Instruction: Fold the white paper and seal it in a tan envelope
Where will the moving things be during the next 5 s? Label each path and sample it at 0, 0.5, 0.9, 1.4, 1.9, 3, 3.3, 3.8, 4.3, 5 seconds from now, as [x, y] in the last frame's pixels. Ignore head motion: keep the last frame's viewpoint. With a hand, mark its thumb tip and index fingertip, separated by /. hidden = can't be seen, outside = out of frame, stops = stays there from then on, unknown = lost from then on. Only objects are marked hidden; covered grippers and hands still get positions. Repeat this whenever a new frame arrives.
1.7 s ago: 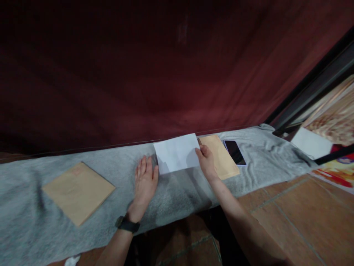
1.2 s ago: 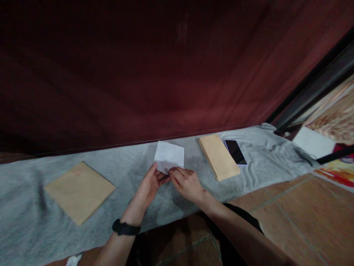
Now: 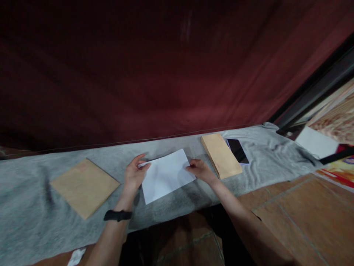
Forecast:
white sheet of paper: [167, 175] [170, 173] [170, 175] [169, 175] [168, 175] [166, 175] [167, 176] [167, 175] [156, 168] [168, 174]
right hand: [188, 169]/[190, 172] [191, 168]/[192, 170] [174, 174]/[172, 164] [177, 177]/[175, 165] [184, 171]/[186, 160] [177, 168]/[180, 156] [181, 167]/[184, 156] [181, 166]/[182, 155] [178, 182]/[167, 170] [189, 183]/[173, 180]

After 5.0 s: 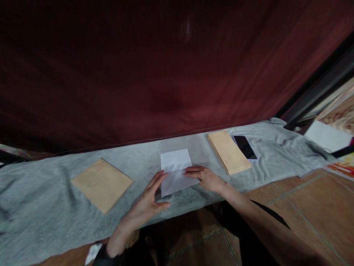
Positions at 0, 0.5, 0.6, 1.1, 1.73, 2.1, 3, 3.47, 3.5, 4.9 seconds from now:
white sheet of paper: [178, 171] [178, 171] [178, 171] [178, 169] [178, 167] [178, 165] [178, 179] stops
left hand: [166, 200]/[167, 175] [160, 194]/[172, 179] [159, 195]/[172, 179] [166, 189]/[171, 184] [166, 186]/[170, 182] [164, 176]/[163, 171] [171, 186]/[180, 174] [189, 198]/[186, 177] [189, 199]/[186, 177] [186, 200]/[190, 184]
right hand: [198, 179]/[183, 176] [198, 184]/[184, 177] [198, 185]/[184, 176] [193, 184]/[186, 180] [193, 181]/[186, 177] [193, 168]/[189, 169] [201, 186]/[185, 184] [202, 188]/[183, 182] [202, 187]/[184, 182] [179, 164]/[179, 154]

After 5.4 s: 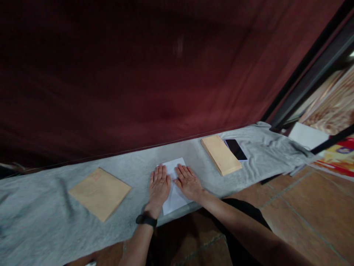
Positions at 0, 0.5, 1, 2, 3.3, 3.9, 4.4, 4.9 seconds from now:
white sheet of paper: [175, 184] [175, 183] [177, 184] [173, 172] stops
left hand: [167, 178]/[165, 167] [178, 192]/[176, 178] [172, 213]/[171, 195] [161, 172]/[161, 178] [161, 175]/[161, 177] [179, 174]/[173, 165] [171, 176]/[161, 168] [160, 174]/[158, 167]
right hand: [176, 181]/[176, 169] [185, 188]/[181, 175] [195, 207]/[188, 186] [187, 167]/[187, 170] [173, 175]/[172, 165] [178, 175]/[173, 166] [182, 171]/[181, 162] [174, 185]/[174, 170]

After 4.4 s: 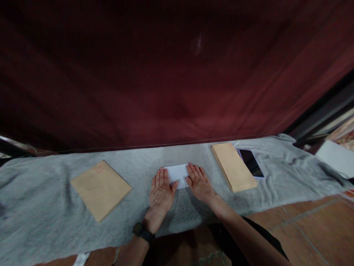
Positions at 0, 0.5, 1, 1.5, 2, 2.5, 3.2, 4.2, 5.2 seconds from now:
white sheet of paper: [178, 176] [176, 177] [178, 170] [183, 165] [179, 182] stops
left hand: [175, 182]/[165, 171] [163, 178]/[162, 170] [165, 169]/[160, 161] [173, 174]/[171, 168] [166, 177]/[166, 168] [164, 177]/[164, 165] [184, 189]/[175, 175] [176, 191]/[169, 177] [167, 185]/[163, 174]
right hand: [187, 178]/[187, 167] [177, 193]/[178, 176] [183, 181]/[178, 175] [192, 169]/[190, 168] [194, 179]/[193, 177] [180, 188]/[178, 175] [188, 184]/[186, 171] [185, 189]/[183, 175] [191, 187]/[192, 173]

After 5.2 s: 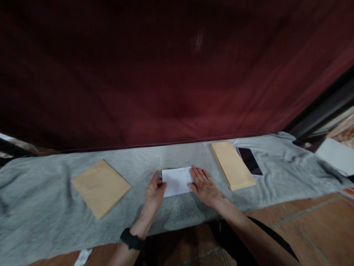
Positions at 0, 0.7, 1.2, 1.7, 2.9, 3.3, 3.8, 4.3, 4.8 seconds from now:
left hand: [166, 183]/[162, 173] [161, 184]/[165, 186] [161, 188]/[169, 188] [183, 190]/[179, 175] [172, 192]/[165, 178] [166, 194]/[161, 180] [163, 185]/[159, 173] [168, 182]/[167, 178] [174, 185]/[173, 184]
right hand: [190, 185]/[191, 171] [201, 175]/[195, 179] [183, 192]/[181, 177] [187, 188]/[184, 175] [180, 191]/[181, 175] [186, 190]/[188, 174] [186, 189]/[189, 174] [191, 177]/[192, 166] [192, 174]/[189, 176]

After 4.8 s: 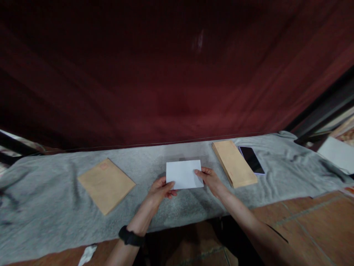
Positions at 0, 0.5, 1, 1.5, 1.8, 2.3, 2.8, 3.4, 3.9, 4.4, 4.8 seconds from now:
white sheet of paper: [184, 174] [182, 172] [181, 185] [189, 169] [189, 178] [187, 181] stops
left hand: [177, 182]/[176, 182] [174, 180]/[172, 182] [167, 178]/[168, 181] [174, 182]/[178, 180] [177, 198]/[183, 195] [174, 199]/[185, 188] [192, 188]/[185, 173] [185, 194]/[185, 180] [186, 186]/[187, 173] [187, 189]/[183, 173] [181, 195]/[183, 186]
right hand: [195, 171]/[192, 174] [194, 174]/[192, 176] [192, 179]/[192, 181] [201, 169]/[202, 167] [212, 178]/[201, 176] [188, 190]/[183, 178] [190, 188]/[184, 175] [203, 177]/[198, 168] [189, 183]/[185, 172] [192, 184]/[191, 170] [194, 184]/[194, 170]

